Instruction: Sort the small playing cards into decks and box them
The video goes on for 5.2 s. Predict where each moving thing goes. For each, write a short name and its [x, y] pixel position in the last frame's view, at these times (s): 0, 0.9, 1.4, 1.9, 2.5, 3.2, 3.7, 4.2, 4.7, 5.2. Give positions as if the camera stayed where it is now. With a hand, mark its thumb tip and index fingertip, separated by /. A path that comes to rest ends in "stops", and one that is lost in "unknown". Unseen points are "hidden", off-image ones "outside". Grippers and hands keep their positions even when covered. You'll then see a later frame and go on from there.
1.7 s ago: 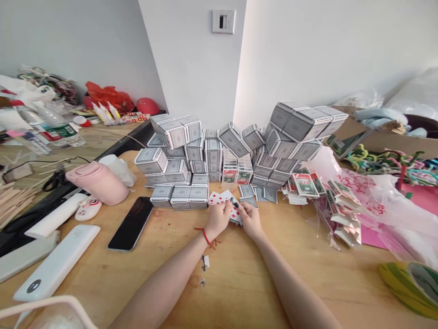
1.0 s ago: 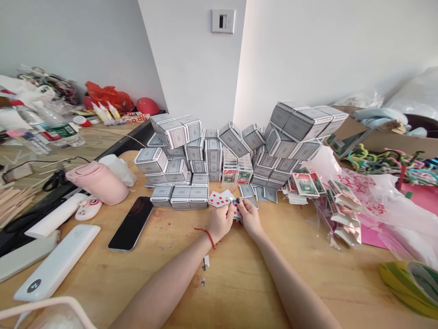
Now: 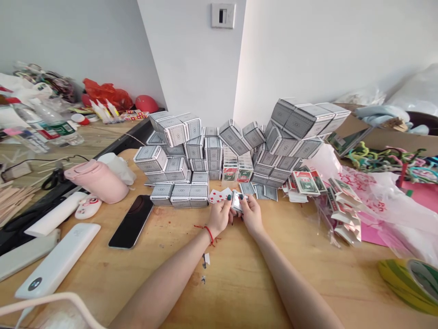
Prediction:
small bunch of folded playing cards: [237, 201] [236, 201] [238, 203] [235, 204] [236, 204] [234, 208] [235, 213] [238, 221] [234, 217] [244, 202]
left hand: [230, 199]/[234, 214] [227, 200]/[229, 190] [230, 202]/[235, 195] [228, 199]/[233, 195] [229, 200]/[234, 196] [225, 202]/[232, 199] [230, 199]/[233, 201] [238, 209]/[241, 209] [227, 196]/[228, 196] [225, 197]/[221, 190]
right hand: [242, 197]/[240, 200] [243, 197]/[243, 196] [246, 197]/[237, 196] [239, 200]/[231, 199] [239, 200]/[234, 199] [236, 204]/[232, 202] [240, 210]/[231, 213] [241, 214]/[230, 220] [238, 215]/[227, 216] [252, 197]/[239, 200]

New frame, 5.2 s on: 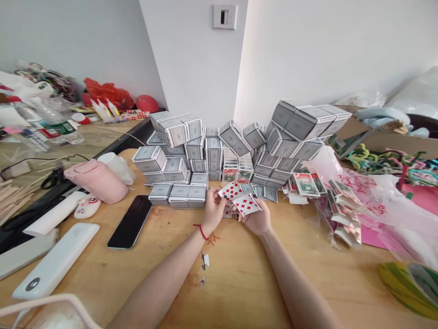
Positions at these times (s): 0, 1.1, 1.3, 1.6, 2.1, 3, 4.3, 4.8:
left hand: [225, 198]/[221, 191] [240, 209]/[233, 192] [241, 210]/[231, 193] [242, 213]/[237, 195] [236, 213]/[238, 195] [233, 213]/[238, 193] [229, 198]/[235, 193] [233, 212]/[237, 191]
right hand: [253, 199]/[239, 201] [254, 196]/[243, 196] [251, 197]/[244, 194] [243, 199]/[240, 196] [241, 199]/[240, 195] [239, 200]/[241, 192] [236, 205]/[248, 192] [245, 199]/[256, 190]

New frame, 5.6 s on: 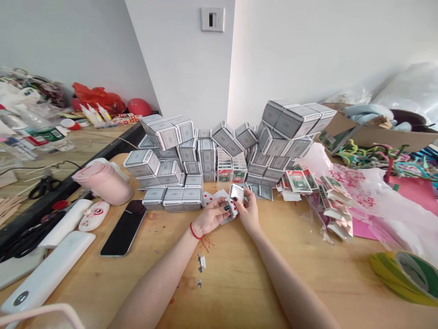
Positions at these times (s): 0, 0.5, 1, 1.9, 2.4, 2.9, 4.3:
small bunch of folded playing cards: [236, 196] [234, 203] [233, 203] [232, 200] [233, 201] [231, 202] [227, 204]
left hand: [229, 209]/[229, 203] [232, 211]/[230, 206] [233, 212]/[229, 207] [228, 213]/[224, 211] [227, 212]/[224, 211] [228, 210]/[225, 211] [224, 207]/[228, 201]
right hand: [236, 199]/[242, 190] [232, 203]/[236, 195] [236, 201]/[236, 197] [234, 204]/[234, 193] [231, 206]/[232, 194] [229, 208]/[229, 194] [231, 204]/[226, 193]

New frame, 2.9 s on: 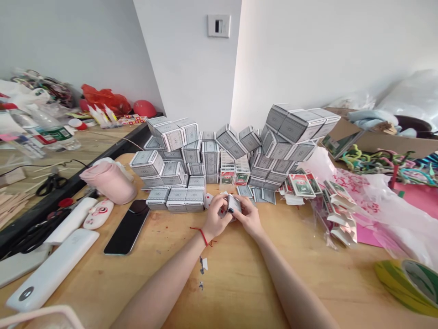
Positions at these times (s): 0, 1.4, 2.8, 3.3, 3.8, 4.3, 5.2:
small bunch of folded playing cards: [233, 204] [230, 206] [225, 206] [226, 207] [230, 211] [233, 208] [237, 205]
left hand: [231, 212]/[228, 213] [227, 209]/[230, 203] [220, 204]/[219, 206] [219, 204]/[223, 202] [221, 206]/[228, 205] [228, 202]/[227, 197] [235, 219]/[237, 196]
right hand: [232, 210]/[232, 196] [234, 206]/[228, 195] [229, 217]/[229, 200] [233, 207]/[229, 201] [232, 206]/[231, 208] [241, 201]/[232, 199] [239, 202]/[233, 201]

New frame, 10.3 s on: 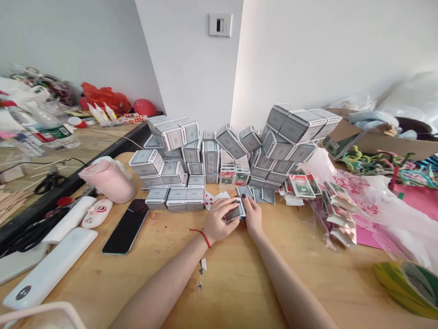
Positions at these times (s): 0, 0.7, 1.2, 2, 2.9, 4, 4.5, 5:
small bunch of folded playing cards: [236, 210] [236, 209] [237, 209] [227, 201] [225, 202] [236, 203] [232, 203] [232, 204]
left hand: [238, 218]/[241, 206] [239, 217]/[242, 204] [241, 219]/[239, 200] [229, 204]/[224, 191] [230, 204]/[224, 191] [236, 212]/[230, 208] [233, 214]/[231, 204] [234, 213]/[235, 195]
right hand: [245, 198]/[239, 201] [243, 199]/[239, 205] [242, 201]/[236, 204] [233, 209]/[227, 198] [229, 215]/[224, 206] [244, 200]/[238, 195] [242, 199]/[234, 196] [238, 205]/[238, 193]

